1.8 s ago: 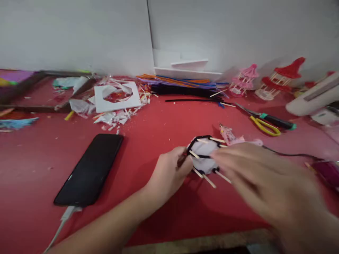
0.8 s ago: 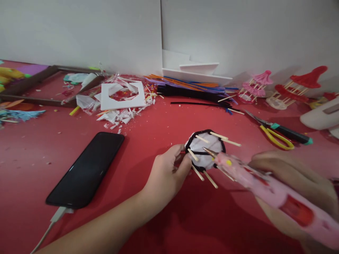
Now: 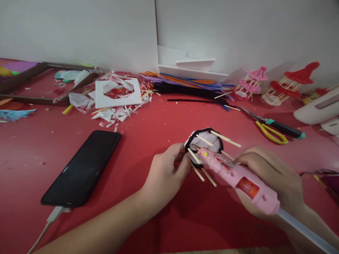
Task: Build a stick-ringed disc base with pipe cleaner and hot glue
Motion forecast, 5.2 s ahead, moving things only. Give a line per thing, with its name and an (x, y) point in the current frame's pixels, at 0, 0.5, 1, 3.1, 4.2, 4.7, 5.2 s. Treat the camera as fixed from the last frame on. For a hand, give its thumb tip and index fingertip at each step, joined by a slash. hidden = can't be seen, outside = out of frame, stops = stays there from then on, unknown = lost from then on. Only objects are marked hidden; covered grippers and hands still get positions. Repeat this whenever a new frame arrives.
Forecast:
white disc with wooden sticks and black pipe cleaner rim: (204, 147) (205, 148) (206, 149) (195, 143) (199, 151) (202, 152) (202, 153)
pink hot glue gun: (238, 178) (237, 179) (239, 177) hidden (251, 149) stops
left hand: (190, 155)/(194, 154) (191, 156)/(196, 155) (192, 156)/(197, 154) (182, 146)/(186, 145) (188, 157)/(191, 158) (191, 158)/(193, 159) (190, 160)/(193, 146)
right hand: (238, 170)/(238, 175) (236, 170)/(239, 177) (239, 170)/(246, 182) unknown

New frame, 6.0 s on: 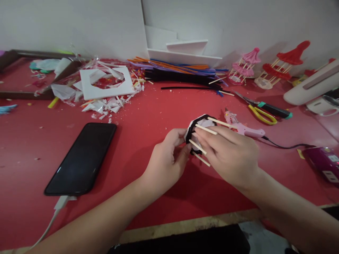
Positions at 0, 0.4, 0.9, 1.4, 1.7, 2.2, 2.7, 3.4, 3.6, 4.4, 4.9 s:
left hand: (190, 146)/(192, 137) (186, 138)/(191, 142) (191, 142)/(193, 140) (191, 144)/(190, 140) (190, 146)/(188, 145) (188, 146)/(187, 145) (185, 146)/(185, 144) (184, 135)/(189, 135) (181, 133)/(184, 137) (175, 125)/(175, 130) (169, 129)/(176, 125)
right hand: (199, 135)/(195, 134) (199, 136)/(198, 136) (201, 135)/(199, 131) (198, 141)/(195, 139) (196, 144)/(192, 144) (198, 143)/(192, 140) (196, 148)/(198, 155) (197, 142)/(198, 148) (197, 140)/(197, 144) (198, 139)/(198, 143) (198, 139)/(198, 142)

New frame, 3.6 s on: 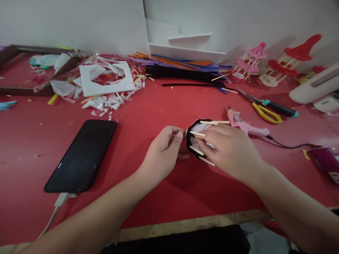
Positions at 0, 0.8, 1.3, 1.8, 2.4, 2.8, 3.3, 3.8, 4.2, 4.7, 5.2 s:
left hand: (182, 132)/(185, 135) (176, 122)/(176, 128) (170, 127)/(177, 123) (166, 117)/(162, 142) (194, 142)/(194, 137) (192, 139)/(192, 133) (177, 129)/(181, 135) (185, 139)/(185, 141) (177, 136)/(182, 133) (171, 127)/(171, 121) (178, 135)/(180, 131)
right hand: (199, 139)/(198, 143) (200, 138)/(200, 141) (200, 137)/(200, 140) (200, 137)/(199, 139) (198, 141)/(195, 145) (199, 140)/(193, 139) (199, 138)/(195, 139) (197, 139)/(195, 142) (198, 139)/(196, 142) (197, 139)/(195, 141) (200, 136)/(199, 140)

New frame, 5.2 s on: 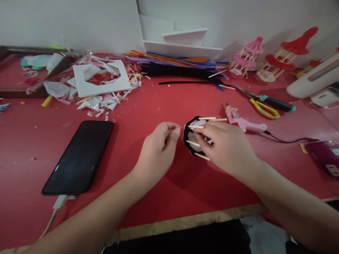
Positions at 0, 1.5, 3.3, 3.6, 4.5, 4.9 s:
white disc with wooden sticks and black pipe cleaner rim: (198, 136) (197, 137) (192, 129) (189, 126) (195, 125) (195, 126)
pink hot glue gun: (243, 123) (243, 123) (303, 68) (258, 135) (221, 148) (221, 147)
left hand: (176, 133)/(178, 130) (186, 136)/(186, 130) (179, 131)/(178, 124) (180, 129)/(177, 123) (180, 134)/(179, 126) (180, 135)/(180, 126)
right hand: (198, 134)/(197, 138) (196, 135)/(192, 135) (275, 94)/(269, 84) (238, 133)/(235, 130) (226, 142)/(224, 138) (226, 141)/(227, 140)

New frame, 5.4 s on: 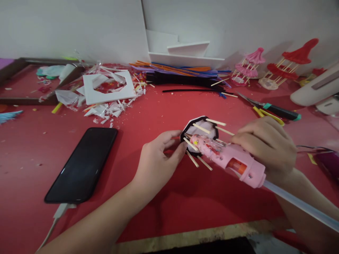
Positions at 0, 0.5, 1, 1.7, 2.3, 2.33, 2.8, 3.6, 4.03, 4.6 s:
white disc with wooden sticks and black pipe cleaner rim: (200, 135) (193, 133) (195, 134) (204, 139) (209, 141) (209, 141) (210, 141) (208, 146) (212, 147) (207, 143)
pink hot glue gun: (228, 157) (231, 140) (234, 126) stops
left hand: (186, 144)/(185, 135) (181, 138)/(179, 132) (181, 138)/(180, 134) (189, 148)/(189, 142) (192, 154)/(194, 144) (192, 154)/(194, 145) (194, 155)/(196, 148) (194, 155)/(195, 160) (197, 156)/(195, 162) (189, 153)/(191, 158)

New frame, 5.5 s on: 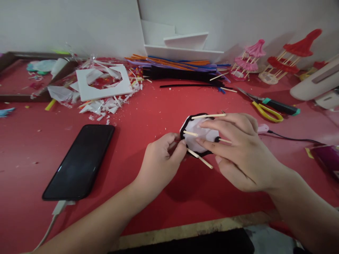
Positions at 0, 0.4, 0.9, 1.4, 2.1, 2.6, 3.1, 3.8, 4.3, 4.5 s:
left hand: (184, 142)/(186, 149) (184, 144)/(186, 148) (185, 144)/(184, 151) (184, 143)/(185, 149) (184, 143)/(185, 147) (184, 143)/(185, 148) (184, 143)/(185, 148) (191, 149)/(192, 152) stops
right hand: (218, 156)/(199, 143) (214, 156)/(196, 143) (215, 154)/(195, 139) (214, 151)/(196, 136) (213, 152)/(195, 139) (214, 152)/(194, 144) (215, 152)/(193, 144) (199, 144)/(199, 142) (204, 142)/(199, 144) (206, 146)/(203, 149)

